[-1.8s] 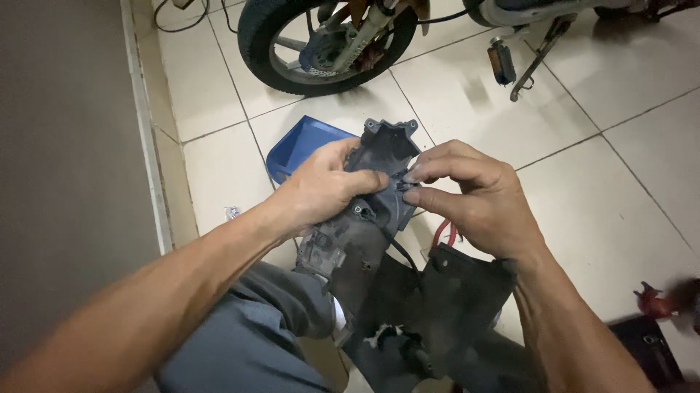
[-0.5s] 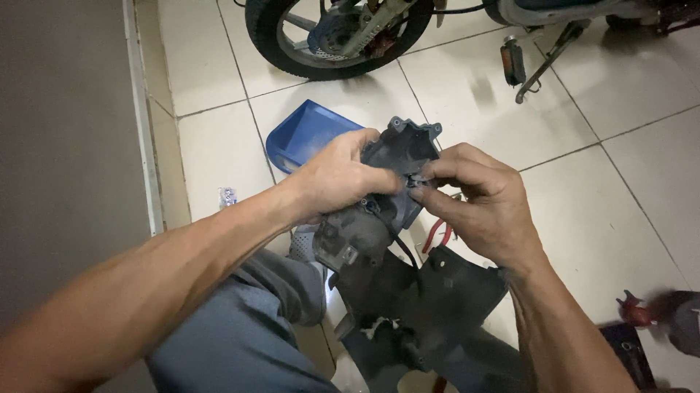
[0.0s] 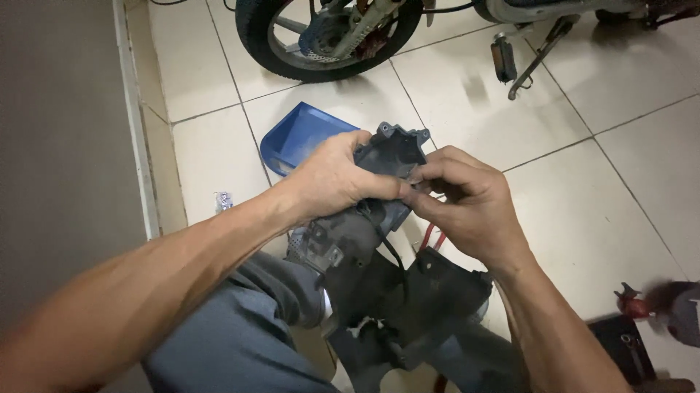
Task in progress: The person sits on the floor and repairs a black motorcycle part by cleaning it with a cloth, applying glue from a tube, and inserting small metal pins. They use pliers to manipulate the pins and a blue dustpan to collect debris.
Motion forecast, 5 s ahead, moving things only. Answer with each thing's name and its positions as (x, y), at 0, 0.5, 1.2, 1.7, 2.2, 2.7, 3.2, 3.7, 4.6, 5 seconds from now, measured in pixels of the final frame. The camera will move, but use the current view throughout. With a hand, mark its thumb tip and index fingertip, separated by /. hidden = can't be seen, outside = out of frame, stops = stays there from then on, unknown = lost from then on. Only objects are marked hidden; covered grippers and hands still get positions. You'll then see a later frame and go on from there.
black plastic motorcycle fairing: (372, 262) (374, 256) (361, 248) (370, 214) (344, 182) (318, 183) (297, 193) (282, 192) (305, 195) (312, 198)
blue dustpan: (301, 135) (301, 135) (301, 135) (301, 135) (301, 135) (301, 135) (301, 135) (294, 96) (305, 118) (323, 136)
left hand: (408, 189)/(401, 173) (410, 180)/(399, 158) (390, 184)/(378, 167) (385, 152)/(376, 130) (330, 133)/(319, 119) (308, 145)/(298, 145) (283, 160)/(272, 159) (267, 166)/(255, 160) (299, 170)/(293, 164) (308, 173)/(300, 168)
right hand: (401, 193)/(409, 184) (404, 184)/(419, 171) (390, 185)/(396, 167) (407, 161)/(404, 139) (410, 163)/(403, 162) (387, 231)/(387, 232) (349, 144)/(348, 144) (306, 157)/(308, 157) (341, 156)/(342, 155) (343, 174)/(348, 176)

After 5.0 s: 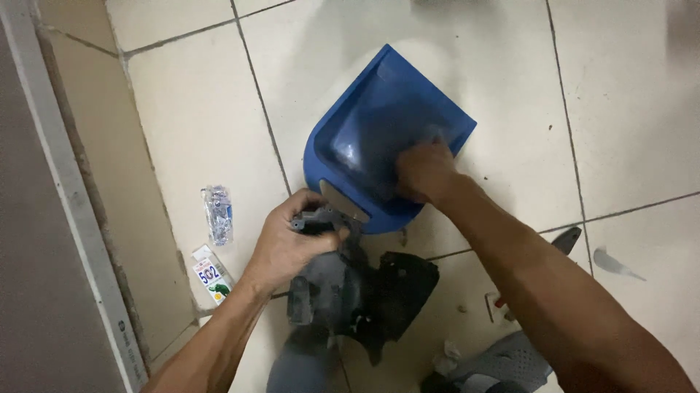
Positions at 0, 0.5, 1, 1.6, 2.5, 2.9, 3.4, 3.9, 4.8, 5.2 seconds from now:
black plastic motorcycle fairing: (352, 289) (342, 283) (351, 288) (393, 271) (397, 267) (407, 278) (371, 270) (361, 259) (437, 289) (428, 350)
blue dustpan: (383, 139) (392, 142) (403, 136) (428, 119) stops
small white glue bottle: (610, 262) (610, 262) (610, 262) (610, 262) (610, 262) (610, 262) (610, 262) (610, 262) (620, 268) outside
left hand: (349, 235)/(334, 207) (331, 230)/(315, 207) (338, 215)/(329, 194) (389, 171)/(388, 144) (390, 167)/(383, 154) (403, 181)/(396, 175) (345, 171)/(352, 158) (351, 182)/(341, 127) (452, 214)/(426, 167) (441, 239)/(424, 186)
right hand: (403, 179)/(411, 181) (378, 183)/(384, 190) (400, 184)/(401, 180) (426, 173)/(422, 172) (472, 166)/(417, 162) (464, 194)/(438, 189) (502, 204)/(489, 175) (519, 302)/(512, 289) (614, 266)/(616, 267) outside

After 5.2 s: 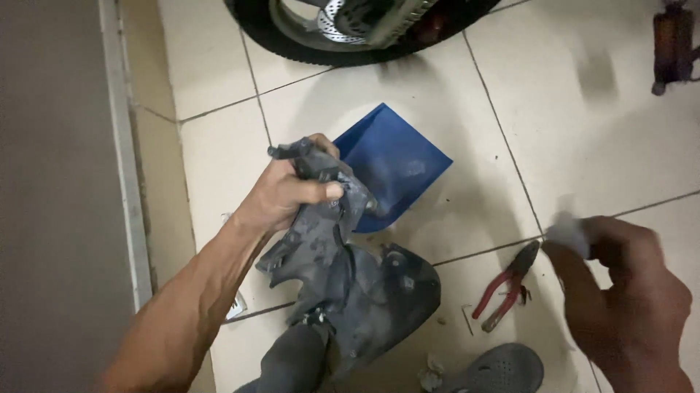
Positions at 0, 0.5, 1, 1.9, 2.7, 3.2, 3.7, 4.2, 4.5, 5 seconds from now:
black plastic motorcycle fairing: (341, 267) (331, 261) (328, 259) (341, 259) (351, 277) (356, 281) (358, 281) (361, 274) (344, 265) (302, 247)
small white glue bottle: (567, 233) (412, 207) (386, 206) (380, 194) (406, 204) (398, 209) (399, 210) (471, 172) (488, 198) (484, 216)
left hand: (339, 190)/(335, 166) (325, 181)/(314, 162) (330, 179)/(314, 174) (334, 177)/(327, 160) (351, 192)/(351, 185) (356, 197)/(359, 184) (356, 200)/(360, 178) (351, 193)/(350, 182) (336, 196)/(330, 183) (291, 187)/(279, 182)
right hand: (551, 248)/(581, 232) (427, 230)/(423, 194) (395, 224)/(386, 196) (390, 210)/(385, 186) (405, 217)/(405, 196) (399, 219)/(399, 204) (397, 224)/(400, 201) (468, 188)/(472, 154) (473, 210)/(487, 191) (475, 219)/(486, 211)

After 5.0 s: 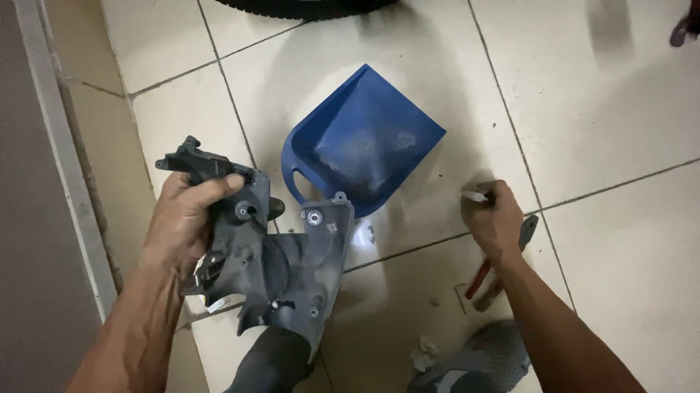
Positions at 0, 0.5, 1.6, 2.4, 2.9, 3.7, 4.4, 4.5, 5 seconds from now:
black plastic motorcycle fairing: (268, 253) (270, 260) (246, 247) (248, 256) (264, 265) (271, 270) (265, 256) (258, 256) (261, 251)
small white glue bottle: (477, 196) (471, 195) (462, 191) stops
left hand: (248, 182)/(233, 176) (242, 189)/(239, 190) (232, 194)/(212, 177) (234, 189)/(224, 184) (258, 190)/(256, 179) (262, 192)/(261, 182) (242, 189)/(233, 178) (242, 186)/(232, 174) (234, 188)/(221, 170)
right hand: (466, 199)/(479, 189) (465, 200)/(462, 188) (365, 186)/(367, 182) (350, 189)/(358, 191) (256, 188)/(265, 188) (266, 174)/(255, 181) (343, 171)/(338, 160) (333, 171)/(301, 162) (328, 181)/(293, 163)

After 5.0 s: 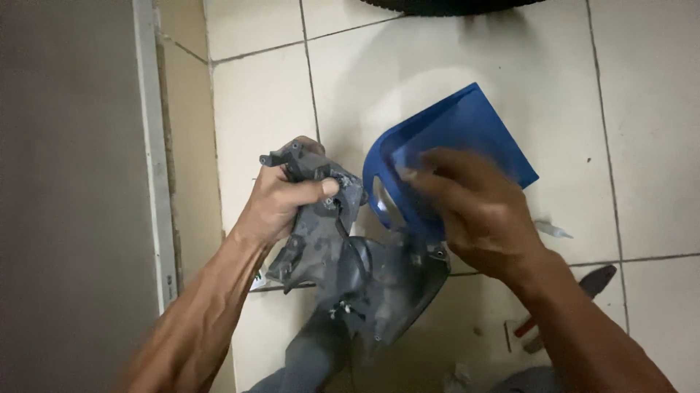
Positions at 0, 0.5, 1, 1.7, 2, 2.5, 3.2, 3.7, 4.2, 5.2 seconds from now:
black plastic motorcycle fairing: (350, 257) (347, 266) (361, 258) (358, 252) (359, 253) (363, 248) (355, 230) (363, 227) (405, 257) (427, 367)
small metal hex key: (507, 335) (507, 335) (507, 335) (507, 335) (507, 335) (507, 335) (507, 335) (507, 335) (523, 330) outside
left hand: (335, 185)/(323, 164) (333, 179)/(332, 171) (337, 181)/(337, 167) (336, 175)/(316, 165) (336, 176)/(320, 164) (329, 171)/(325, 168) (341, 172)/(320, 167) (342, 169)/(320, 164) (396, 190)/(386, 179) (387, 263)/(359, 236)
right hand: (434, 198)/(410, 174) (428, 210)/(406, 184) (467, 197)/(440, 178) (428, 256)/(416, 238) (430, 253)/(415, 228) (436, 276)/(463, 185) (375, 209)/(368, 182) (596, 320)/(599, 333) (519, 345)/(526, 347) outside

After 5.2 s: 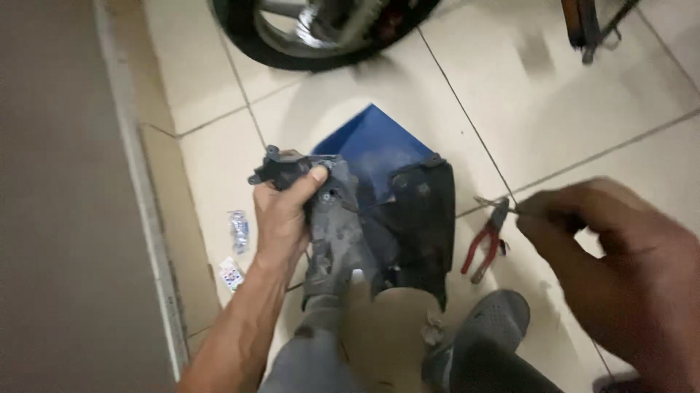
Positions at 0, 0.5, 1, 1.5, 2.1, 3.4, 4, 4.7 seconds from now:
black plastic motorcycle fairing: (361, 229) (311, 257) (303, 260) (305, 260) (305, 257) (304, 262) stops
small metal hex key: (498, 205) (298, 218) (282, 214) (277, 215) (277, 217) (277, 222) (274, 221) (282, 231)
left hand: (322, 170)/(306, 165) (276, 213)/(254, 217) (262, 219)/(246, 224) (262, 216)/(246, 222) (260, 222)/(240, 224) (262, 222)/(246, 224) (259, 222)/(241, 220) (259, 223)/(238, 226)
right hand: (525, 218)/(524, 222) (339, 219)/(336, 228) (324, 211)/(320, 232) (304, 218)/(305, 233) (305, 226)/(306, 237) (303, 218)/(306, 236) (296, 221)/(302, 235) (299, 236)/(304, 248)

